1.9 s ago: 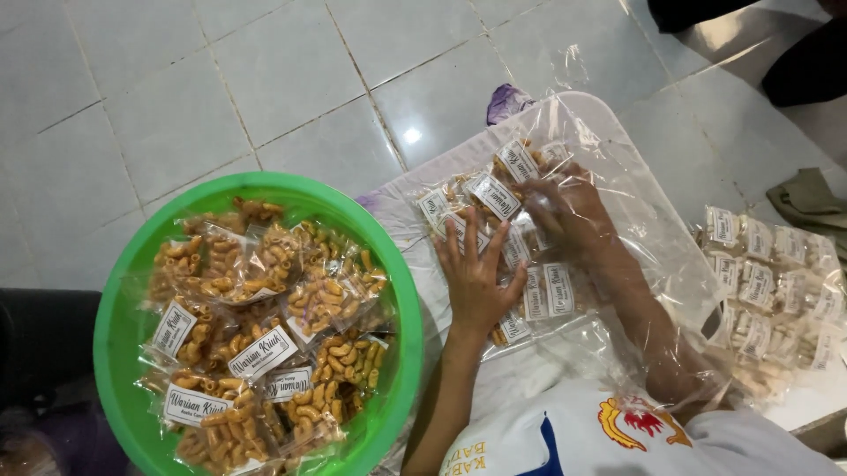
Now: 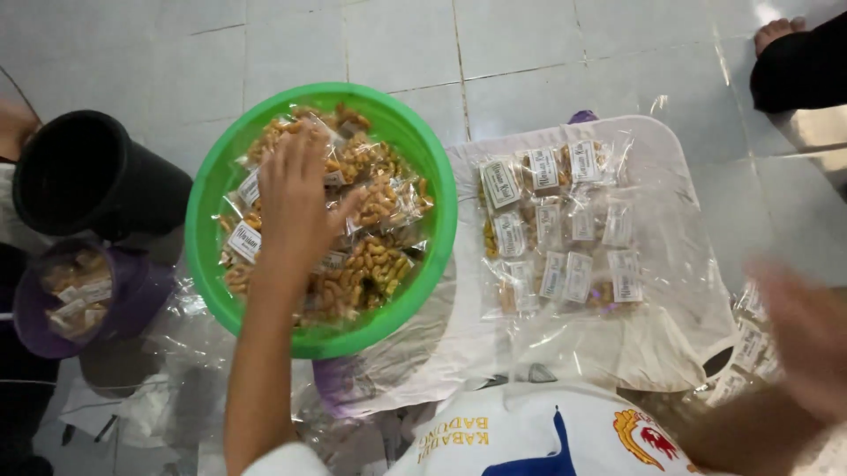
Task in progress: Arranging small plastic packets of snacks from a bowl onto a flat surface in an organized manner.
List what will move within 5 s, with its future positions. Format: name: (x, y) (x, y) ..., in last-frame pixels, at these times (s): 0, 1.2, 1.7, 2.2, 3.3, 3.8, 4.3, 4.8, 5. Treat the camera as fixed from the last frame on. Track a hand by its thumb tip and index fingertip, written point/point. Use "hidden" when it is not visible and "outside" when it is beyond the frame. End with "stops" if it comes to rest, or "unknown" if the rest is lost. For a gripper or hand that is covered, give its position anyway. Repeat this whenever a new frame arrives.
left hand: (361, 198)/(335, 148) (596, 287)/(578, 275) (593, 283)/(581, 265) (596, 293)/(581, 274) (584, 274)/(555, 292) (576, 270)/(565, 288) (589, 283)/(580, 273) (588, 299)/(581, 270) (578, 280)/(578, 270)
right hand: (751, 323)/(741, 323) (616, 254)/(613, 248) (611, 241)/(609, 232) (585, 256)/(583, 247) (592, 262)/(589, 246) (600, 248)/(598, 244) (593, 244)/(593, 240) (592, 244)/(590, 239) (585, 250)/(585, 242)

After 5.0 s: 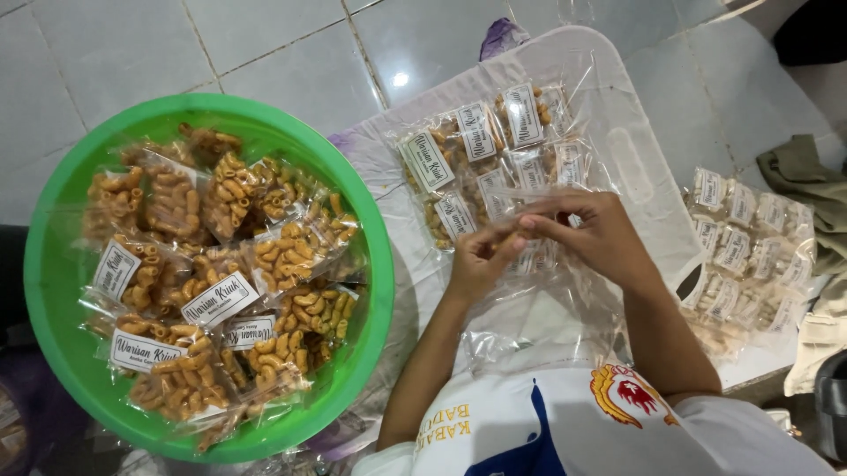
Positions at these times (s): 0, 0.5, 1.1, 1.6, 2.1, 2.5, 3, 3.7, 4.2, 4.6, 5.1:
small clear packet of macaroni snacks: (516, 231) (529, 204) (501, 198) (499, 215) (521, 228) (518, 226) (508, 226) (521, 214) (534, 192) (570, 174) (767, 220)
left hand: (524, 248)/(522, 234) (474, 247)/(487, 200) (501, 228)/(503, 222) (471, 213)/(495, 217) (512, 229)/(500, 206) (506, 222)/(500, 216) (486, 208)/(492, 216) (511, 219)/(498, 203) (539, 246)/(515, 193) (564, 345)/(580, 301) (520, 357)/(560, 308)
right hand: (526, 224)/(523, 213) (565, 248)/(562, 240) (523, 231)/(533, 220) (532, 230)/(528, 222) (526, 230)/(525, 196) (528, 223)/(525, 203) (520, 239)/(517, 201) (524, 237)/(520, 206) (540, 209)/(538, 185) (580, 192)/(576, 161) (765, 247)/(783, 207)

